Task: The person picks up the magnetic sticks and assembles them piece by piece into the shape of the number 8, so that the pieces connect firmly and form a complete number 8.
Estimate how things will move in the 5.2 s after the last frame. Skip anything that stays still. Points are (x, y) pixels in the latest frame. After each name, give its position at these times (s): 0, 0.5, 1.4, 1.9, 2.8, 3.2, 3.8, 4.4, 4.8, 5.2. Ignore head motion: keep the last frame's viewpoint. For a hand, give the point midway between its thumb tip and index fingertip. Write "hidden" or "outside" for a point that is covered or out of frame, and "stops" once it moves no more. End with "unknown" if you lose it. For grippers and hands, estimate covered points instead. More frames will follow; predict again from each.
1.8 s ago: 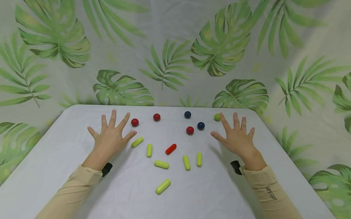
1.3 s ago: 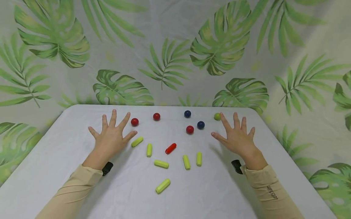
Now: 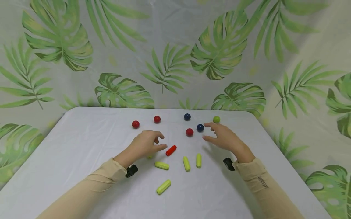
red magnetic stick: (171, 150) (171, 150) (173, 149) (173, 150) (172, 133) (173, 131) (177, 131) stops
left hand: (167, 143) (172, 150) (173, 152) (172, 151) (171, 134) (173, 132) (176, 132) stops
right hand: (205, 131) (196, 133) (192, 132) (191, 132) (190, 133) (189, 133) stops

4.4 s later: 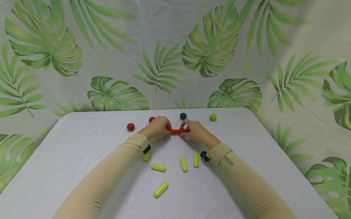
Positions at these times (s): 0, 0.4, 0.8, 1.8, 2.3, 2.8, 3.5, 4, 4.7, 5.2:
red magnetic ball: (152, 120) (152, 120) (152, 120) (152, 120) (153, 121) (154, 121) (154, 120) (154, 121) (158, 128) (159, 131)
left hand: (173, 132) (173, 132) (172, 132) (162, 117) (156, 115) (158, 117) (158, 120) (158, 121) (162, 129) (163, 132)

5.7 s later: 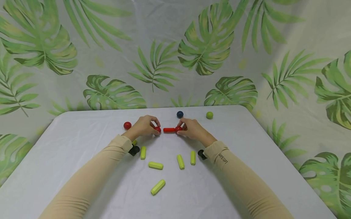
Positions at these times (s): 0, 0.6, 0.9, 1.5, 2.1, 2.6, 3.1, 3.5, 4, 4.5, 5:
right hand: (180, 130) (180, 130) (180, 130) (180, 130) (180, 130) (180, 130) (189, 136) (192, 146) (193, 154) stops

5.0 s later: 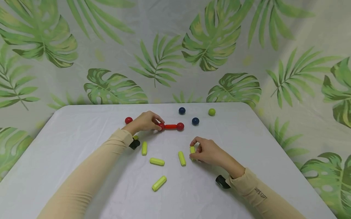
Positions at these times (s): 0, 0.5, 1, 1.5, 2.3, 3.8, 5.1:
lime green magnetic stick: (193, 153) (187, 146) (174, 142) (165, 136) (164, 135) (164, 133) (163, 132)
right hand: (193, 151) (188, 145) (176, 141) (168, 137) (167, 135) (166, 134) (208, 108)

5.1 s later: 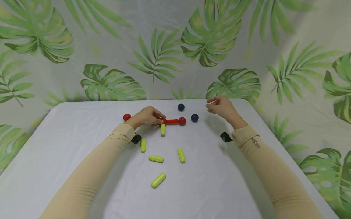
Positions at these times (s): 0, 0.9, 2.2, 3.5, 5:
lime green magnetic ball: hidden (211, 108) (210, 114) (200, 120) (172, 134)
right hand: (208, 104) (212, 107) (212, 113) (202, 120) (174, 134)

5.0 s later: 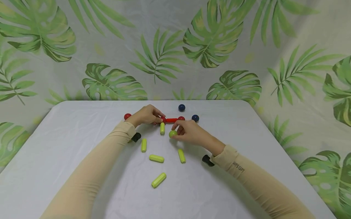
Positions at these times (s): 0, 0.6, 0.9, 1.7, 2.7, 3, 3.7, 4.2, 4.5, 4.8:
lime green magnetic ball: (173, 134) (166, 137) (165, 138) stops
left hand: (166, 119) (166, 119) (166, 119) (166, 119) (166, 119) (166, 119) (166, 120) (166, 119) (165, 120) (166, 130)
right hand: (175, 135) (168, 137) (166, 138) (164, 136) (164, 135) (165, 136) (165, 137) (170, 136) (176, 135) (181, 139)

